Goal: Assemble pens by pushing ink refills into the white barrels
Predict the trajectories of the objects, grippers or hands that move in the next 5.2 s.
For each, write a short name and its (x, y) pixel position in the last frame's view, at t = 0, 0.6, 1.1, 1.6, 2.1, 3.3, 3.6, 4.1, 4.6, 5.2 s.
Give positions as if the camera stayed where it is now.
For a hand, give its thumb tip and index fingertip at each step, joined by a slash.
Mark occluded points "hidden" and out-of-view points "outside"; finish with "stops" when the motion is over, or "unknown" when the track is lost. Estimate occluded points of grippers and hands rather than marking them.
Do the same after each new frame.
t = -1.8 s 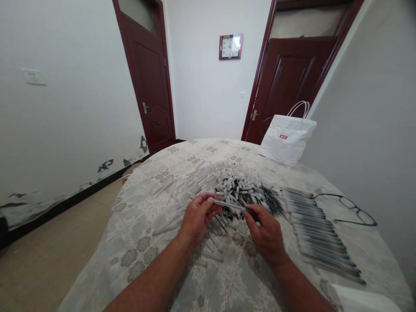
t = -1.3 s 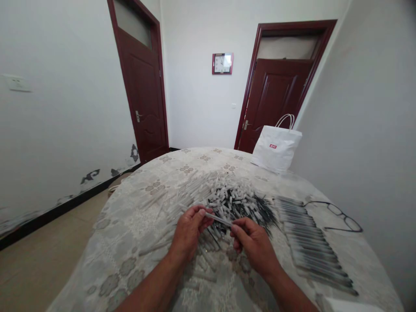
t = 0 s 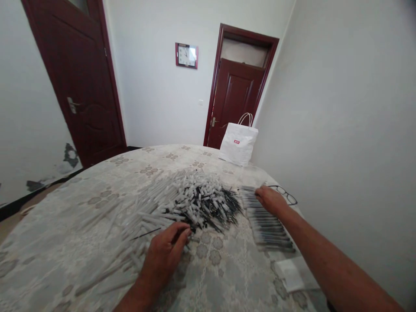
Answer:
white pen barrel: hidden hidden hidden hidden hidden (178, 223) (178, 223) (178, 224) (183, 229) (190, 239)
thin ink refill: hidden hidden hidden hidden hidden hidden (215, 229) (210, 227) (200, 235) (203, 233)
left hand: (189, 232)/(190, 232) (190, 237)/(190, 233) (188, 236)/(189, 232) (183, 228)/(186, 225) (182, 227)/(184, 225) (183, 221)/(184, 221) (182, 220)/(182, 220) (186, 224)/(185, 225) (188, 226)/(189, 226) (198, 245)/(199, 250)
right hand: (257, 197)/(257, 198) (254, 190)/(253, 191) (256, 189)/(253, 190) (245, 204)/(243, 204) (207, 239)/(207, 238) (218, 225)/(215, 224) (220, 231)/(221, 230) (216, 231)/(217, 232) (204, 241)/(203, 243) (208, 231)/(204, 230)

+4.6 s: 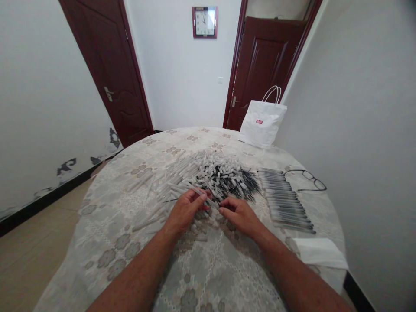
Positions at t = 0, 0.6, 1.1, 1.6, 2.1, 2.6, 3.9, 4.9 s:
white pen barrel: (203, 198) (209, 205) (197, 190) (196, 188) (197, 188) (204, 198) (198, 192) (201, 195)
thin ink refill: (218, 205) (220, 203) (238, 189) (235, 191) (224, 193) (218, 205) hidden hidden
small black pen tip: hidden hidden hidden hidden hidden hidden (231, 193) (218, 201)
left hand: (207, 195)/(208, 196) (215, 211)/(216, 215) (198, 189)/(196, 188) (196, 187)/(194, 186) (197, 188)/(195, 186) (206, 197)/(206, 196) (200, 190)/(200, 192) (205, 195)/(204, 193)
right hand: (221, 209)/(220, 211) (225, 202)/(221, 201) (246, 188)/(248, 189) (245, 188)/(246, 190) (236, 197)/(234, 195) (224, 207)/(223, 207) (233, 196)/(232, 194) (221, 202)/(222, 199)

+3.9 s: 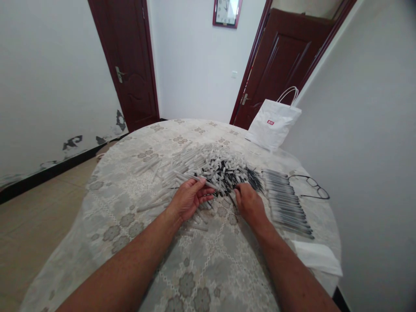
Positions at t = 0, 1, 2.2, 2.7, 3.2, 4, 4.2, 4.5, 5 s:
white pen barrel: (204, 183) (207, 186) (210, 187) stops
small black pen tip: (235, 188) (223, 194) (225, 195) (225, 197) stops
left hand: (207, 181)/(206, 183) (212, 187)/(210, 184) (214, 189)/(213, 188) stops
right hand: (236, 191)/(235, 190) (226, 195)/(226, 193) (227, 199)/(227, 196) (227, 200)/(227, 197) (227, 200)/(227, 196) (232, 197)/(229, 207) (230, 198)/(228, 200) (231, 197)/(229, 207) (232, 198)/(230, 208)

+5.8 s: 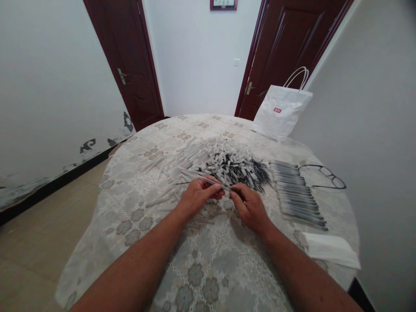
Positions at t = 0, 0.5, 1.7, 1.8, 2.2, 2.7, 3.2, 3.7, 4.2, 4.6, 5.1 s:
white pen barrel: (214, 182) (234, 173) (244, 172) (243, 172) (243, 171) (227, 180) (223, 182) (223, 183) (215, 184) stops
translucent pen cap: hidden hidden hidden hidden (229, 185) (205, 175) (203, 176) (205, 177) (201, 174) stops
left hand: (221, 186)/(220, 186) (211, 189)/(215, 185) (236, 200)/(236, 199) (238, 199)/(237, 199) (230, 190)/(230, 188) (208, 178)/(206, 174) (205, 176)/(205, 172) (207, 177)/(208, 173) (200, 173)/(201, 173) (204, 174)/(205, 177) (205, 174)/(205, 176)
right hand: (233, 193)/(231, 190) (246, 184)/(244, 181) (256, 179)/(252, 176) (256, 179)/(252, 176) (256, 181)/(252, 177) (245, 189)/(242, 185) (242, 189)/(239, 186) (239, 191)/(237, 187) (230, 198)/(225, 194) (231, 193)/(230, 195) (232, 191)/(231, 191)

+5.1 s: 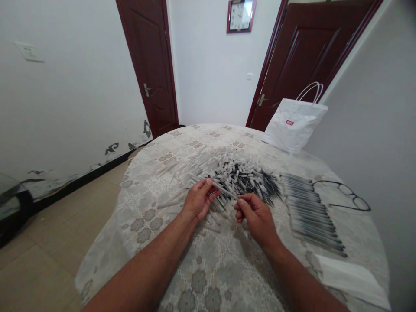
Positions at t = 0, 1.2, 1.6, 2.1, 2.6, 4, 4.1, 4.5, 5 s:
white pen barrel: (226, 192) (295, 179) (299, 176) (295, 176) hidden hidden hidden hidden hidden
left hand: (213, 181)/(213, 183) (234, 213)/(237, 212) (234, 214)/(237, 214) (234, 214)/(237, 215) (234, 212)/(237, 212) (220, 197)/(223, 198) (220, 197)/(223, 197) (225, 194)/(224, 187) (225, 192)/(225, 191)
right hand: (239, 200)/(238, 200) (304, 185)/(304, 185) (307, 182)/(307, 182) (306, 180)/(303, 180) (263, 196)/(264, 195) (223, 187)/(225, 187) (223, 187)/(225, 187) (230, 196)/(229, 196) (252, 195)/(250, 191)

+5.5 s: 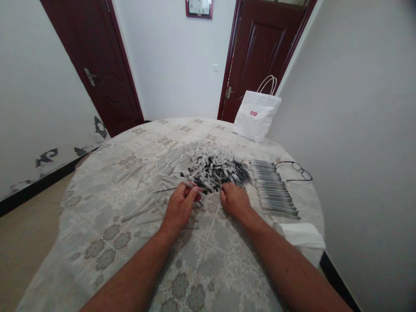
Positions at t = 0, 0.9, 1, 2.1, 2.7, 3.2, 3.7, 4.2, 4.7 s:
thin ink refill: (222, 190) (229, 186) (229, 186) (214, 193) hidden hidden hidden hidden hidden
small black pen tip: hidden hidden hidden hidden (218, 188) (216, 188) (213, 187) (211, 189) (209, 192)
left hand: (199, 187)/(198, 187) (192, 183)/(191, 185) (192, 183)/(191, 185) (200, 188)/(200, 190) (186, 181)/(188, 185) (193, 183)/(190, 186) (196, 185)/(194, 187) stops
right hand: (222, 191)/(223, 193) (223, 186)/(223, 185) (223, 187)/(223, 186) (223, 185)/(217, 179) (219, 191)/(216, 188) (217, 189)/(216, 188) (216, 191)/(212, 186) (214, 191)/(214, 189) (211, 194)/(212, 191)

